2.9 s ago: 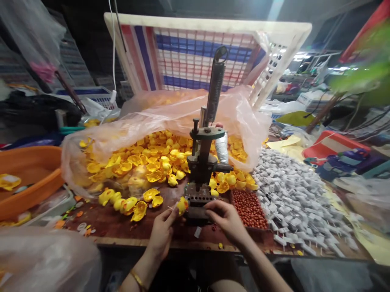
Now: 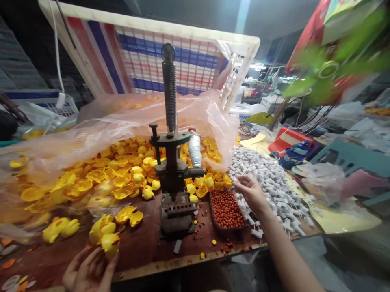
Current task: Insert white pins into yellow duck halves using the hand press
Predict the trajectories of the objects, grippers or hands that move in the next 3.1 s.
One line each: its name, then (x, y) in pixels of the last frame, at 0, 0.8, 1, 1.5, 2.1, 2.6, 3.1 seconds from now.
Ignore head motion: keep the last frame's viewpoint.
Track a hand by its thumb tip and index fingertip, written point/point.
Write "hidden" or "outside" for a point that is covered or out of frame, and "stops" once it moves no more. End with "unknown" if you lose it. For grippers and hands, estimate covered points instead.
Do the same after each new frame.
yellow duck half: hidden (164, 230) (168, 227) (164, 223) (158, 221) stops
right hand: (232, 184)/(237, 182) (168, 246)/(169, 251) (166, 242)/(169, 251) (181, 228)/(186, 239) (206, 208)/(205, 207) (169, 227)/(172, 225) (168, 230)/(171, 227)

